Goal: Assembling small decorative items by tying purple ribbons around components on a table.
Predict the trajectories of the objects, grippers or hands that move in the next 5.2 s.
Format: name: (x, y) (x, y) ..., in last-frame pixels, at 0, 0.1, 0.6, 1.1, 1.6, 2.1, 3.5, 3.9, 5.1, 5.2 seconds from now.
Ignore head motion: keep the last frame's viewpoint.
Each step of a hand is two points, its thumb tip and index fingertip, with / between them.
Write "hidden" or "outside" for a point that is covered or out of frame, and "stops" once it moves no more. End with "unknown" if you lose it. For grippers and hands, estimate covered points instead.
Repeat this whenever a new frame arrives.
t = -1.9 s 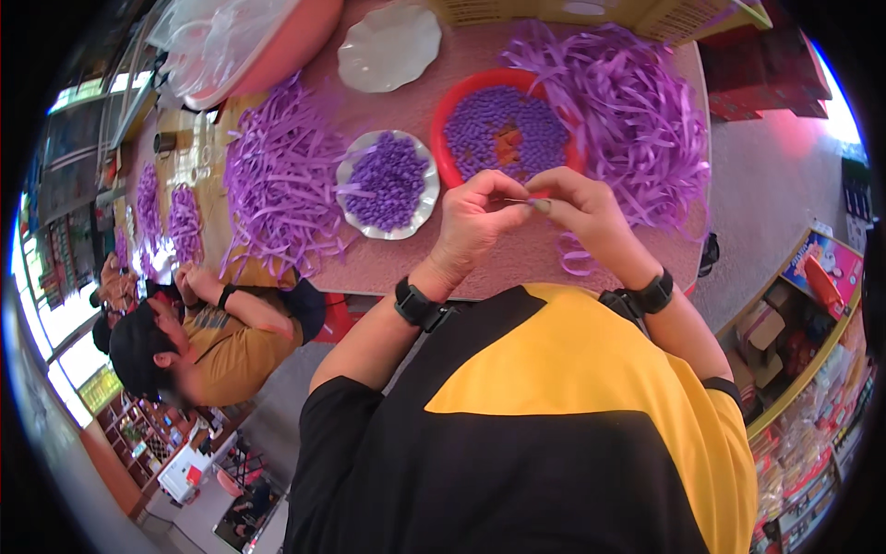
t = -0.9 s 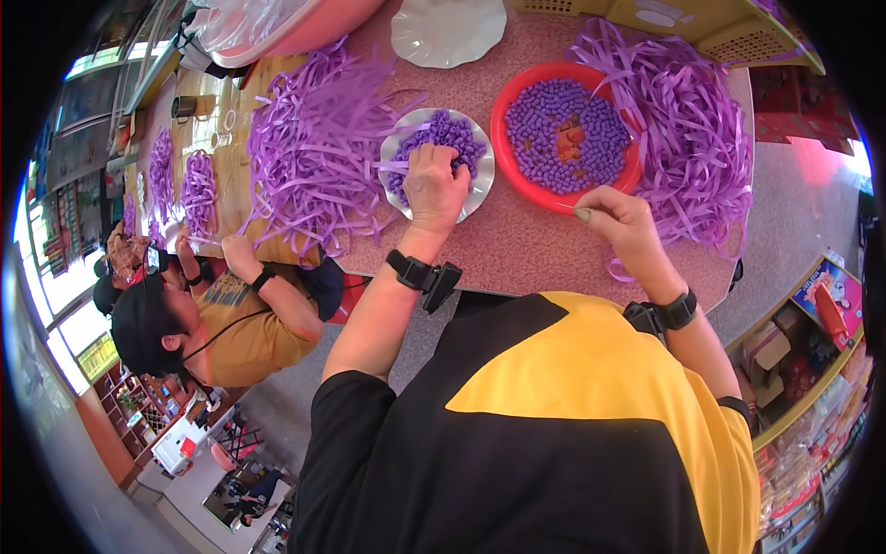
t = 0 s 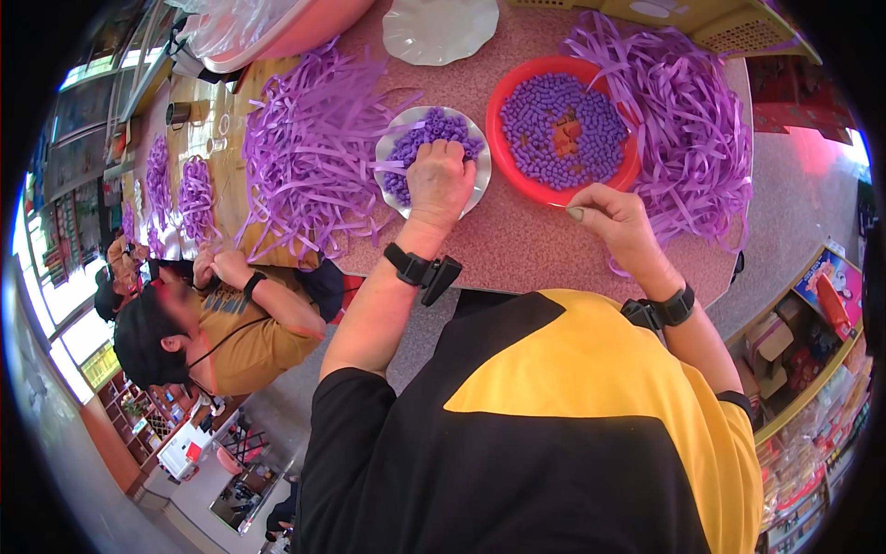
thin metal threading needle: (558, 206) (557, 207) (557, 208) (555, 206) (562, 190) (565, 171) (626, 189) (704, 222) (701, 223) (709, 226)
small purple bead: hidden hidden hidden hidden (482, 170) (549, 162) (623, 188) hidden hidden hidden
left hand: (466, 162)/(459, 157) (466, 163)/(459, 158) (470, 165)/(466, 157) (466, 167)/(463, 164) (476, 165)/(478, 164) (530, 162)/(545, 157) (605, 184)/(611, 172) (140, 333)/(102, 291) outside (649, 24)/(688, 21)
right hand: (575, 213)/(574, 212) (574, 215)/(573, 213) (574, 216)/(573, 215) (572, 215)/(571, 213) (574, 201)/(565, 192) (588, 190)/(572, 169) (644, 197)/(632, 166) (714, 222)/(701, 216) (711, 236)/(703, 230) (713, 237)/(706, 230)

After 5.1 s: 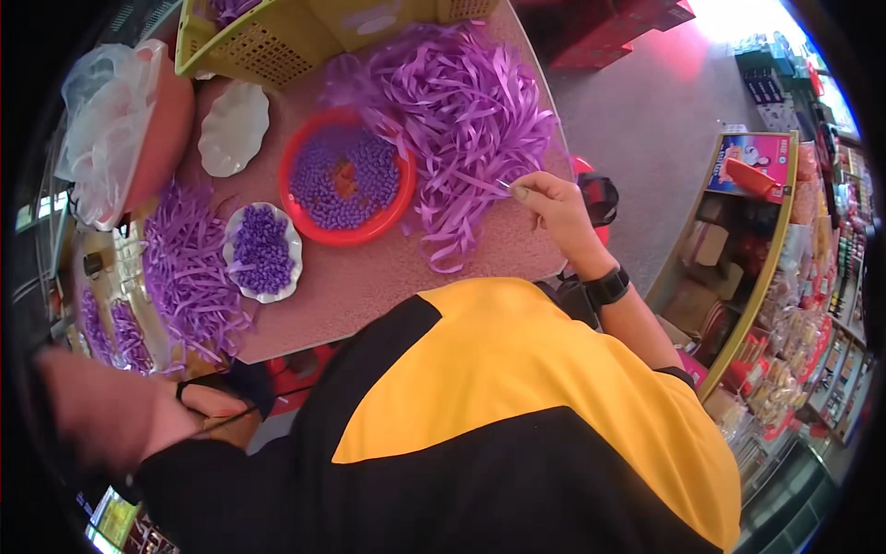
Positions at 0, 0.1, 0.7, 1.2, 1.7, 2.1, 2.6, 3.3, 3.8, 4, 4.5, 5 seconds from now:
thin metal threading needle: (504, 184) (517, 182) (504, 164) (480, 152) (449, 172) (439, 193) (449, 186) (440, 196) (449, 196) (461, 181) (487, 171) (489, 189)
purple satin ribbon strand: hidden hidden (460, 186) (428, 178) (434, 199) (436, 200) (436, 193) (432, 197) (440, 203) (433, 195) (476, 178) (472, 191)
left hand: (203, 88)/(218, 38) (275, 81)/(295, 52) (448, 189)/(456, 177) (426, 199)/(432, 189) (432, 209)/(427, 207) (446, 210)/(442, 201) (429, 200)/(432, 199) (425, 203)/(429, 200) (436, 216)/(434, 204) (432, 204)/(422, 173) (474, 183)/(476, 146) (462, 193)/(464, 189)
right hand: (519, 191)/(512, 188) (525, 190)/(517, 187) (518, 170)/(510, 168) (495, 159)/(482, 148) (474, 179)/(461, 166) (450, 193)/(436, 183) (470, 187)/(459, 180) (463, 190)/(451, 185) (480, 191)/(467, 184) (493, 179)/(478, 171) (522, 172)/(510, 165) (512, 178)/(498, 168)

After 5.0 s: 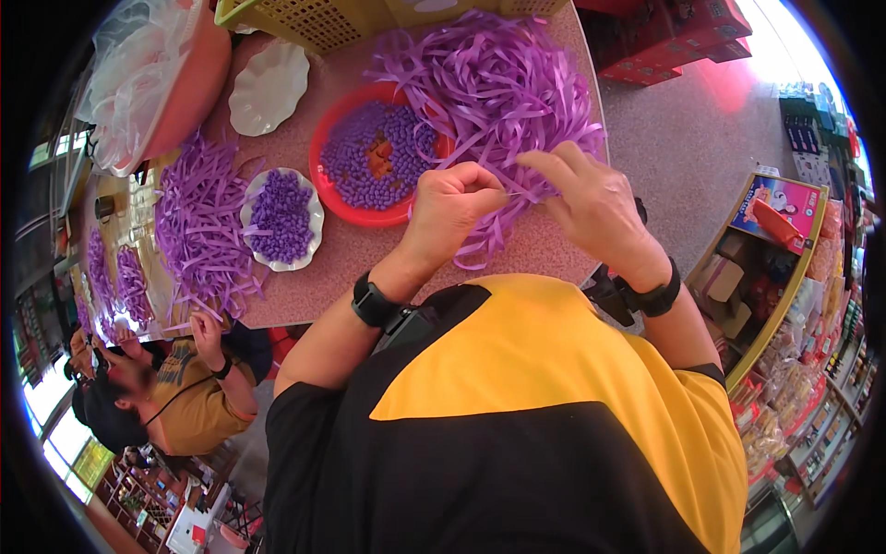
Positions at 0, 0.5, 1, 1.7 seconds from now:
purple satin ribbon strand: (512, 195) (497, 201) (495, 209) (487, 223)
left hand: (502, 196)/(504, 191) (484, 201)/(488, 197) (483, 202)/(491, 201) (474, 223)/(476, 228)
right hand: (556, 189)/(543, 177) (528, 198)/(525, 194) (529, 202)/(520, 199) (510, 216)/(505, 214)

